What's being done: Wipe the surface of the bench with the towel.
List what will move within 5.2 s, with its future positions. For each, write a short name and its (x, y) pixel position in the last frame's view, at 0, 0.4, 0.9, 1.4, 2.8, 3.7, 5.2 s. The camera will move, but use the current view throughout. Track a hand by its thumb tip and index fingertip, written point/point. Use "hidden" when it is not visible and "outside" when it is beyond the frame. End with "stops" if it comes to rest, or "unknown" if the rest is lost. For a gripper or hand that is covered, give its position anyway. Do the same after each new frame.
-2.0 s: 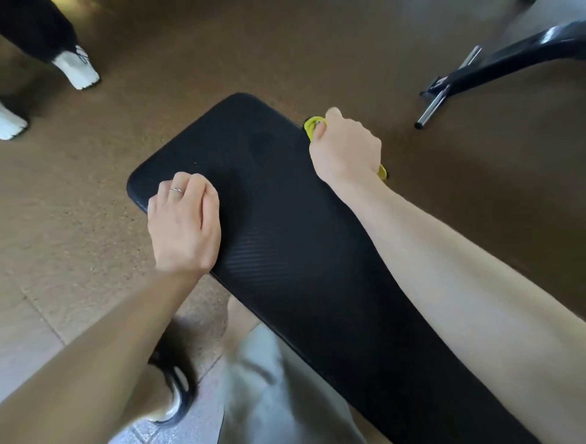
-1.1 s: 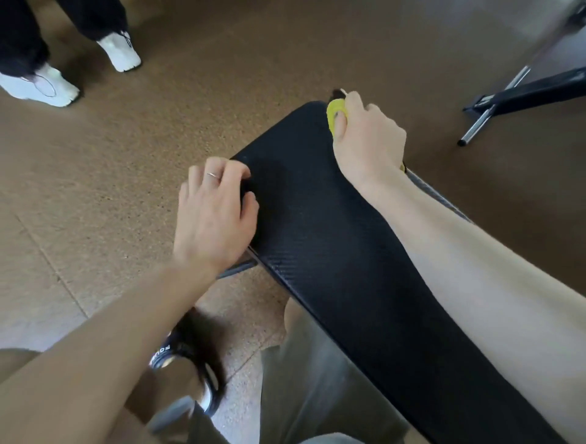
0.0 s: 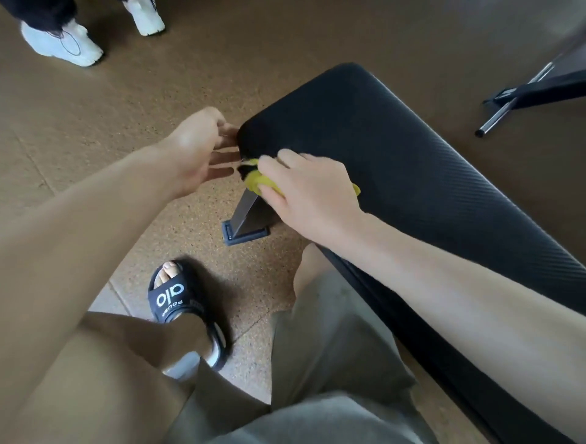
yellow towel with black trim: (259, 180) (270, 158) (253, 177) (275, 175) (416, 117) (269, 204) (391, 114)
left hand: (219, 131)/(244, 137) (229, 122)/(242, 132) (219, 111)/(246, 132) (217, 105)/(245, 131) (233, 125)/(245, 128) (206, 94)/(246, 127) (243, 126)/(258, 132)
right hand: (266, 179)/(268, 164) (269, 153)/(280, 144) (253, 176)/(260, 161) (270, 165)/(287, 157) (431, 108)/(441, 116) (278, 205)/(286, 201) (408, 103)/(414, 120)

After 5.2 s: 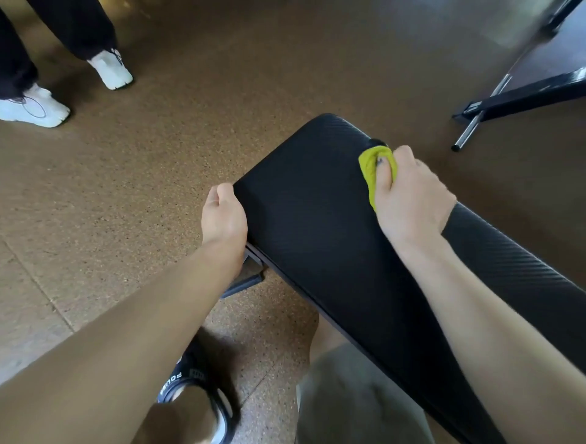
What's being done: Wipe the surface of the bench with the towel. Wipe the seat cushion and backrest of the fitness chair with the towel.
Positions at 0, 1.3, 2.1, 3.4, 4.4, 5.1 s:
yellow towel with black trim: (375, 165) hidden hidden outside outside outside

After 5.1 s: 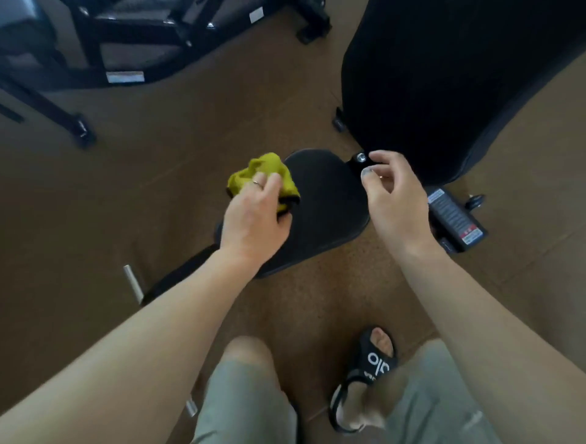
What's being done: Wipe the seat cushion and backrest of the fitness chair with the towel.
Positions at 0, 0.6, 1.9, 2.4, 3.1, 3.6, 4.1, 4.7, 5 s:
yellow towel with black trim: (264, 176) (297, 211) (329, 197) (321, 214) (346, 201) (349, 201) (293, 241) (275, 249) (274, 201)
left hand: (289, 212)/(277, 198) (315, 219)/(307, 190) (349, 208)/(353, 183) (329, 228)/(334, 201) (364, 213)/(360, 191) (364, 226)/(378, 207) (300, 256)/(305, 240) (287, 259)/(285, 244) (288, 204)/(281, 191)
right hand: (367, 167)/(368, 151) (369, 186)/(374, 169) (366, 194)/(369, 179) (375, 190)/(366, 185) (385, 206)/(361, 200) (390, 202)/(364, 198) (366, 193)/(366, 194) (341, 199)/(374, 190) (308, 206)/(311, 181)

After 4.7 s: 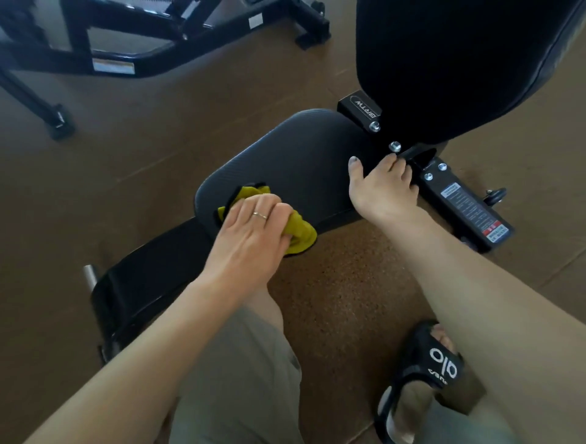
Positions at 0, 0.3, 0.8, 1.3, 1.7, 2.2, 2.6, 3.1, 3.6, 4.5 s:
yellow towel with black trim: (270, 218) (270, 163) (243, 160) (234, 173) (235, 213) (213, 180) (238, 237) (252, 195) (284, 191) (352, 196)
left hand: (286, 233)/(284, 213) (289, 165)/(279, 152) (257, 157)/(247, 148) (249, 172)/(239, 160) (250, 221)/(245, 204) (206, 177)/(200, 171) (250, 247)/(237, 239) (252, 193)/(233, 183) (293, 189)/(282, 176) (360, 201)/(358, 184)
right hand: (355, 159)/(394, 155) (313, 168)/(317, 141) (314, 170)/(316, 143) (314, 168)/(317, 143) (315, 169)/(318, 143) (315, 168)/(318, 142) (314, 169)/(318, 142) (314, 169)/(317, 142) (372, 136)/(376, 136) (393, 139)/(372, 154)

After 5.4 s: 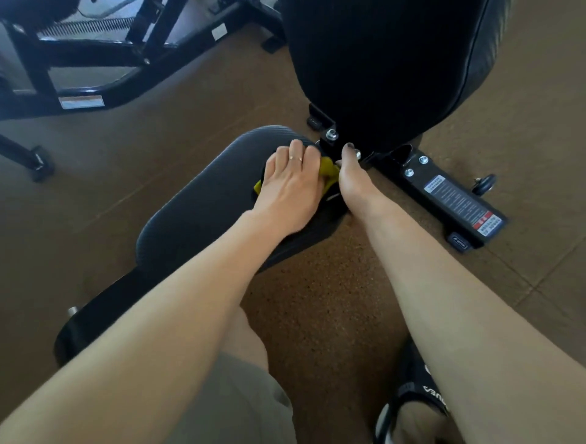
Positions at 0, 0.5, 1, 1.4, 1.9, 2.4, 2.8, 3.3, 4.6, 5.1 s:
yellow towel with black trim: (309, 177) (252, 243) (270, 139) (253, 122) (297, 146) (360, 166) (310, 35) outside hidden hidden
left hand: (316, 176)/(307, 162) (258, 245)/(245, 231) (276, 134)/(262, 127) (253, 119)/(244, 134) (351, 149)/(332, 154) (370, 150)/(364, 158) outside/(310, 0) outside unknown
right hand: (344, 141)/(332, 165) (341, 157)/(338, 165) (312, 140)/(308, 143) (320, 128)/(307, 149) (397, 194)/(378, 184) outside/(426, 15) outside outside unknown

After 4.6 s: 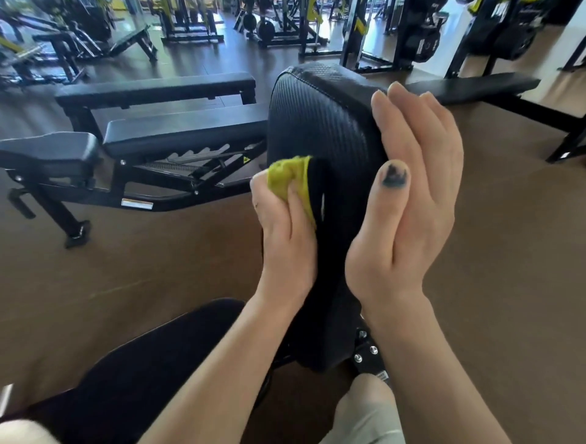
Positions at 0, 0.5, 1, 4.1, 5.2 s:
yellow towel with black trim: (295, 183) (306, 207) (318, 234) hidden (290, 197)

